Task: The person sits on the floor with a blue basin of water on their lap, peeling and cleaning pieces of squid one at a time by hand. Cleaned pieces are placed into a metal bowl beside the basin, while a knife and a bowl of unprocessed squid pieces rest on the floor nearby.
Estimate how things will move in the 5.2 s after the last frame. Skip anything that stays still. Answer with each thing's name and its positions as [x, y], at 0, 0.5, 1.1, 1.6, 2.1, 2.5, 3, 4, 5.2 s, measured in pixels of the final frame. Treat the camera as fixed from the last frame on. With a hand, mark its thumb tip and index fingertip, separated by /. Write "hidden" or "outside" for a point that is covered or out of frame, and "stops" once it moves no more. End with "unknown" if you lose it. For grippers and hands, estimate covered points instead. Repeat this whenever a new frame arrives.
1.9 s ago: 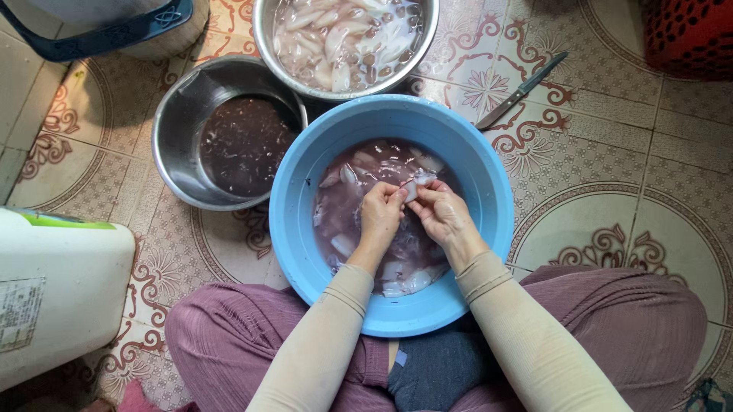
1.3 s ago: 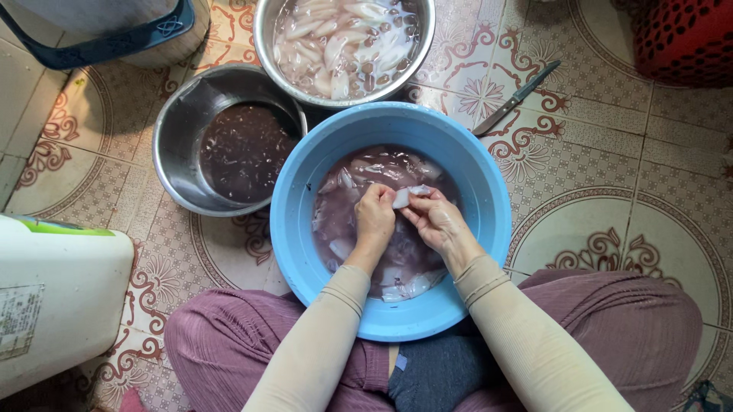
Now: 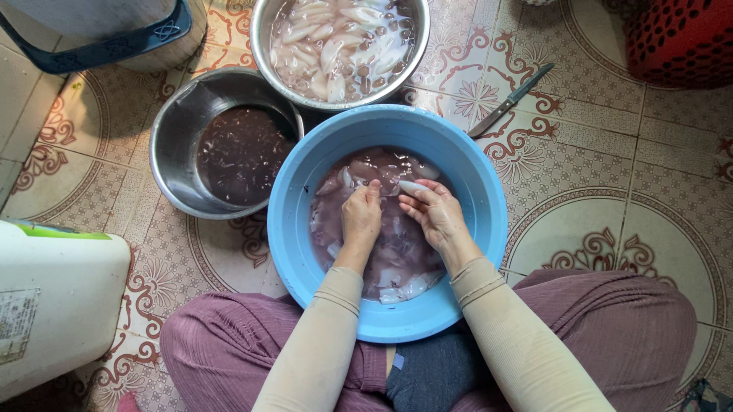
white squid piece: [413, 188] [411, 195] [403, 204] [408, 208] [405, 216] [403, 214] [401, 210] [410, 195] [423, 187]
left hand: [378, 182]/[374, 196] [381, 193]/[384, 188] [387, 188]/[384, 189] [377, 193]/[375, 190] [379, 187]/[374, 196] [380, 186]/[375, 189] [371, 189]/[372, 180] [371, 193]/[374, 180] [383, 190]/[374, 193]
right hand: [417, 192]/[417, 183] [413, 193]/[419, 181] [403, 201]/[406, 188] [404, 202]/[407, 189] [404, 208]/[412, 185] [401, 213]/[408, 179] [407, 209]/[413, 175] [410, 194]/[402, 184] [418, 188]/[418, 180]

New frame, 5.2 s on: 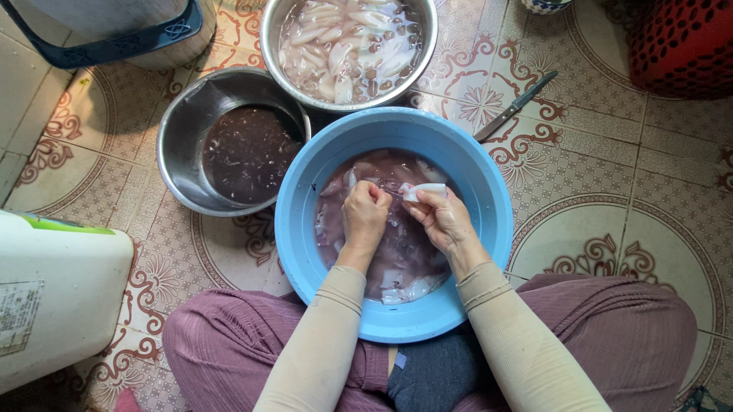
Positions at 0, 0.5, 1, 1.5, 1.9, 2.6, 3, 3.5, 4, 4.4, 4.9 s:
left hand: [385, 193]/[377, 195] [393, 191]/[390, 188] [400, 196]/[400, 203] [372, 190]/[368, 189] [376, 205]/[371, 186] [373, 142]/[373, 141] [396, 206]/[392, 208] [398, 205]/[399, 202] [395, 195]/[396, 197] [394, 197]/[392, 197] [364, 176]/[363, 176]
right hand: [420, 192]/[420, 184] [417, 193]/[422, 181] [415, 194]/[423, 182] [412, 196]/[421, 184] [420, 187]/[412, 181] [401, 223]/[400, 206] [404, 190]/[402, 188] [409, 193]/[409, 190] [408, 195]/[404, 190] [401, 200]/[393, 189] [408, 201]/[402, 191]

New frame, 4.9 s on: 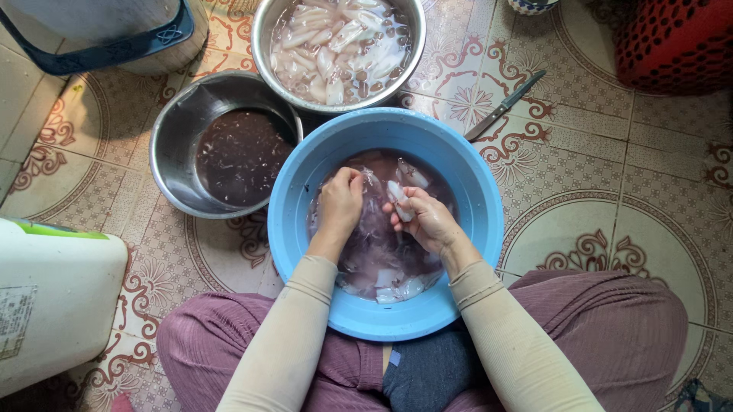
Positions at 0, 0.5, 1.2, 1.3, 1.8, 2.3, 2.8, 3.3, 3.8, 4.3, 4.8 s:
left hand: [358, 177]/[357, 178] [387, 195]/[381, 198] [406, 199]/[394, 199] [405, 199]/[396, 198] [394, 196]/[389, 195] [391, 194]/[381, 193] [387, 193]/[378, 196] [370, 188]/[370, 187] [364, 204]/[369, 194] [390, 191]/[385, 193] [371, 190]/[367, 195]
right hand: [403, 202]/[397, 192] [404, 192]/[402, 190] [415, 190]/[415, 181] [413, 191]/[415, 183] [409, 190]/[402, 184] [407, 192]/[406, 185] [404, 196]/[399, 189] [398, 199]/[397, 189] [399, 200]/[404, 187] stops

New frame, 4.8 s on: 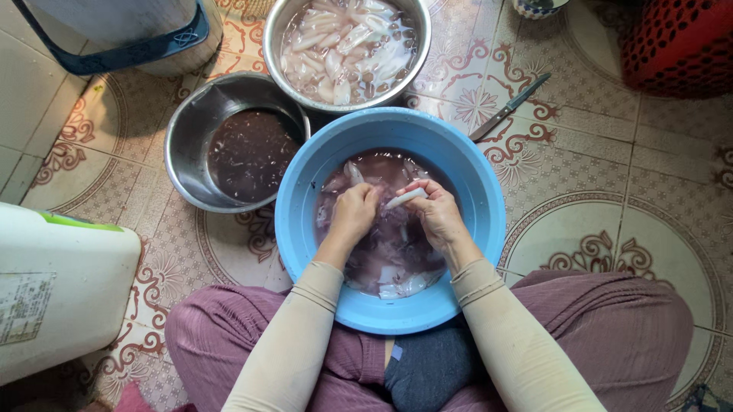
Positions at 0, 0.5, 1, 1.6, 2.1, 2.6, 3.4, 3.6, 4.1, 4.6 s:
white squid piece: [405, 198] [412, 187] [410, 193] [411, 197] [408, 199] [417, 186] [420, 184] [415, 190] [409, 189] [406, 194]
left hand: [376, 191]/[373, 196] [373, 202]/[375, 196] [391, 189]/[393, 194] [400, 200]/[402, 192] [363, 201]/[364, 192] [399, 195]/[399, 202] [413, 198]/[401, 186] [399, 185]/[399, 185] [400, 193]/[396, 191] [386, 185]/[385, 181]
right hand: [407, 200]/[408, 185] [420, 191]/[421, 177] [414, 193]/[421, 178] [405, 202]/[410, 176] [412, 201]/[416, 180] [419, 189]/[418, 175] [419, 188]/[421, 180] [415, 192]/[416, 184] [410, 193]/[413, 183] [409, 194]/[407, 184]

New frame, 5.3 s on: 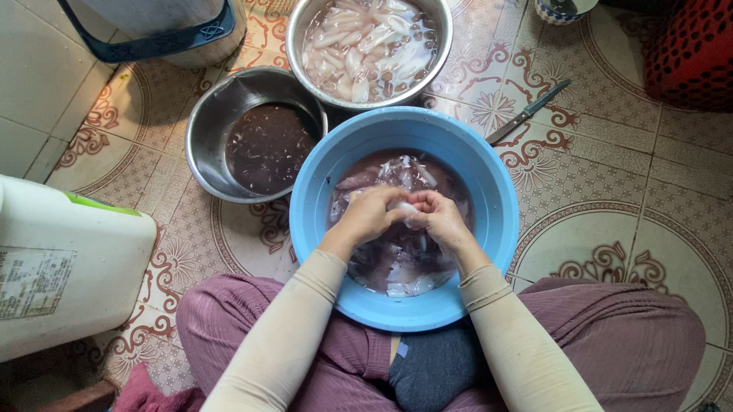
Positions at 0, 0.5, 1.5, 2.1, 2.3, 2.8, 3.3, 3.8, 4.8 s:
white squid piece: hidden hidden [420, 190] [423, 189] [419, 196] [405, 203] [407, 201] [404, 198] [414, 192]
left hand: [407, 213]/[405, 195] [366, 167]/[367, 163] [402, 198]/[390, 200] [368, 201]/[370, 193] [407, 192]/[402, 180] [383, 193]/[372, 199] [400, 186]/[392, 196] [407, 191]/[400, 185] [397, 204]/[394, 214]
right hand: [409, 215]/[408, 200] [412, 225]/[410, 205] [430, 189]/[430, 187] [437, 183]/[430, 182] [423, 197]/[417, 187] [410, 205]/[403, 196] [415, 202]/[412, 194] [418, 200]/[413, 195] [426, 189]/[424, 186]

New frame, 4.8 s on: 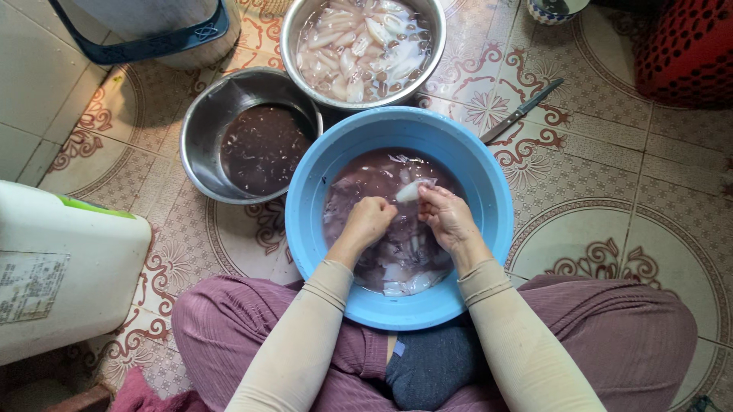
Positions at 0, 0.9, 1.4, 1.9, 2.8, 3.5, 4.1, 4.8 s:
white squid piece: [410, 192] [408, 209] [407, 202] [404, 209] [410, 207] [406, 201] [413, 203] [412, 207]
left hand: [394, 204]/[391, 215] [371, 199]/[372, 197] [393, 191]/[390, 190] [403, 206]/[397, 204] [400, 207]/[393, 203] [404, 193]/[400, 193] [405, 190]/[395, 194] [401, 202]/[397, 190]
right hand: [422, 189]/[420, 186] [409, 199]/[407, 194] [408, 205]/[400, 200] [411, 203]/[404, 208] [410, 208]/[399, 211] [411, 202]/[410, 201] [414, 198]/[421, 193] [412, 206]/[418, 191]

